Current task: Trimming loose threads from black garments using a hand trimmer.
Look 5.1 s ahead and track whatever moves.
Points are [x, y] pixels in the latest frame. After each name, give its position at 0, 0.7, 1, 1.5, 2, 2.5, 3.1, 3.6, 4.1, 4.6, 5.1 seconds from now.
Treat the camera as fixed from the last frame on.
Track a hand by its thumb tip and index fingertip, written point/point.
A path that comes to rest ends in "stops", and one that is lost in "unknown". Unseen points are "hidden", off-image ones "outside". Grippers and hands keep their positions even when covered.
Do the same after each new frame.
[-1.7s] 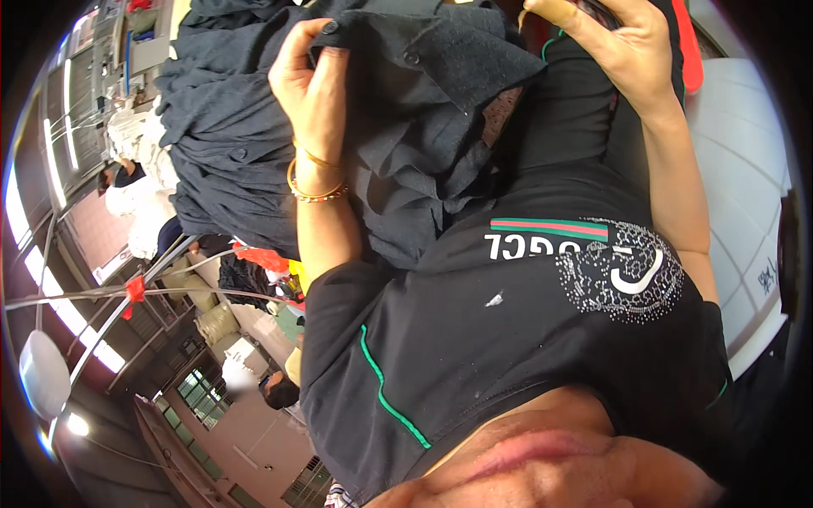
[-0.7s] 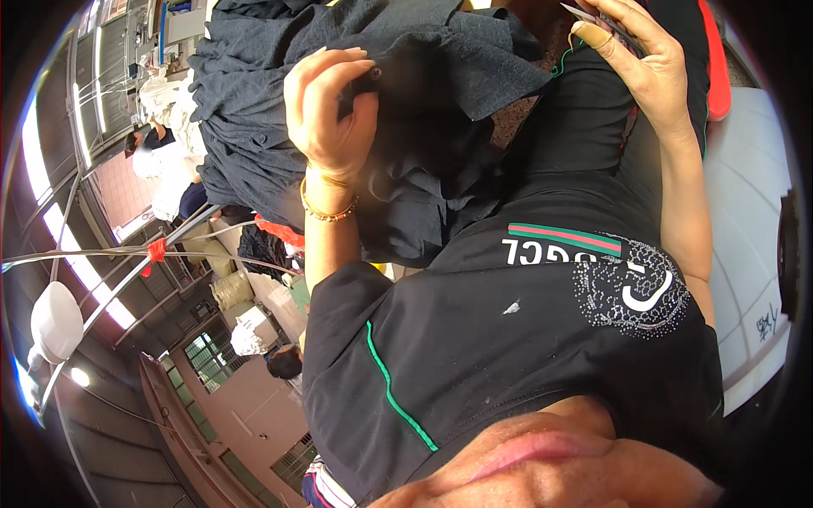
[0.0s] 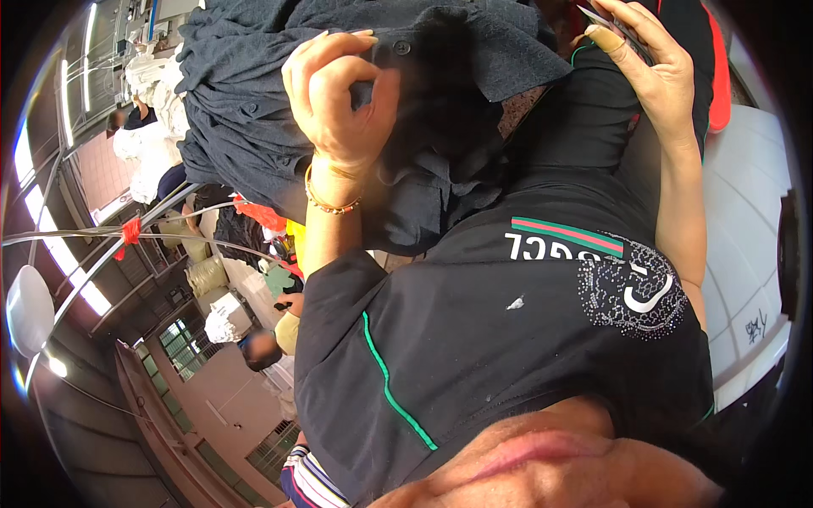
metal thread snips: [622, 33] [621, 32] [623, 29] [627, 30] [579, 26] [583, 42] [557, 21] outside outside outside outside
black buttoned garment: [434, 61] [408, 24] hidden hidden hidden hidden hidden hidden hidden hidden hidden
black buttoned garment: hidden hidden hidden [373, 52] [373, 52] [381, 57] [439, 40] [434, 26] [435, 26] [439, 20] [433, 31]
left hand: [385, 64]/[372, 63] [325, 42]/[364, 9] unknown
right hand: [587, 33]/outside [594, 39]/[591, 1] [598, 31]/outside [613, 35]/[611, 9] [569, 39]/[563, 6] [562, 52]/[553, 15] [534, 33]/outside outside outside outside outside

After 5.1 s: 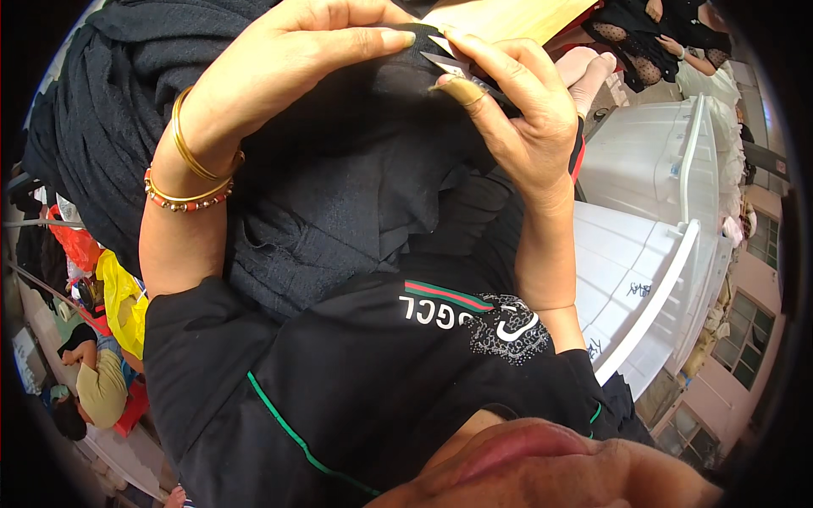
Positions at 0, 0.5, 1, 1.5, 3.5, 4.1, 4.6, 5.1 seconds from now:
metal thread snips: [470, 71] [480, 74] [514, 36] [400, 32] [526, 178] [527, 178] [523, 180] [518, 170]
black buttoned garment: [381, 102] [369, 106] [368, 78] [351, 92] [343, 97] [376, 64] [412, 34] [356, 63]
left hand: [384, 41]/[403, 39] [395, 43]/[408, 49] [300, 19]/[343, 8] [278, 31]/[302, 29] [365, 99]/[379, 74] unknown
right hand: [441, 84]/[451, 34] [430, 78]/[447, 32] [487, 39]/[484, 24] [375, 46]/outside [527, 177]/[527, 161] [527, 179]/[526, 163] [527, 180]/[526, 164] [510, 170]/[510, 150]

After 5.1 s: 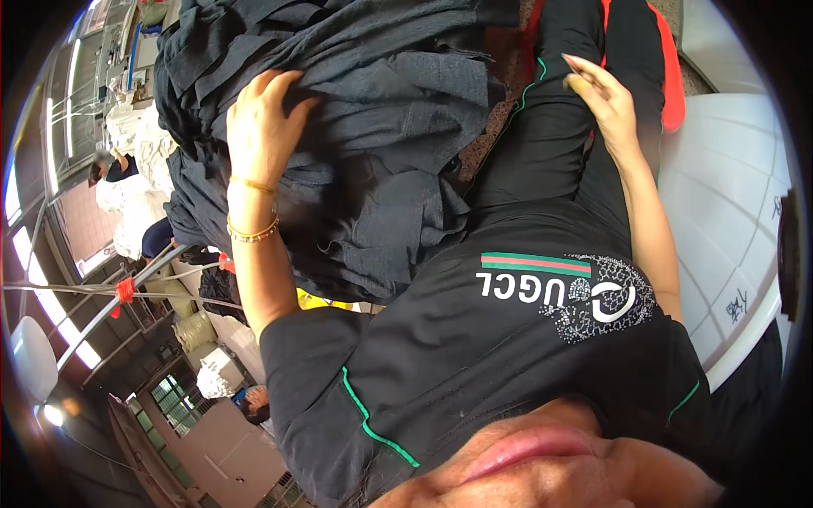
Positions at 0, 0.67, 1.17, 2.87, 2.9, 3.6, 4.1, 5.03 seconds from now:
metal thread snips: [586, 77] [494, 38] [483, 40] outside outside [451, 15] [465, 7] [394, 10]
black buttoned garment: [368, 70] [354, 85] [364, 82] [409, 91] [403, 88] [405, 93] [404, 94] [361, 97]
left hand: [311, 97]/[298, 74] [244, 11]/[250, 5] outside [375, 33]/[397, 7] [350, 43]/[370, 18] [394, 11]/[423, 3] [399, 17]/[426, 8] [324, 33]/[345, 25]
right hand: [574, 81]/[565, 59] [460, 44]/[469, 38] [453, 45]/[448, 21] [480, 2]/[484, 3] [475, 5]/[480, 3] [443, 31]/outside [436, 27]/[436, 4] [388, 26]/outside

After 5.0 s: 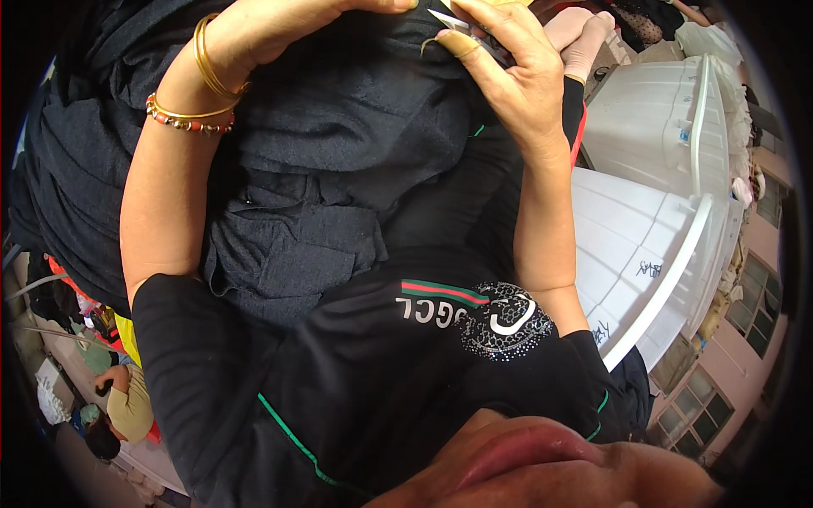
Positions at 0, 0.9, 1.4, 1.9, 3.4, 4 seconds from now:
metal thread snips: [467, 29] [534, 153] [527, 153] [479, 174] [571, 173] hidden
black buttoned garment: [362, 95] outside outside outside [448, 104] [438, 117]
right hand: [443, 37]/outside [519, 150]/[527, 131] [510, 149]/[519, 131] [444, 183]/[466, 134] [585, 163]/[576, 137] [538, 150]/[538, 136]

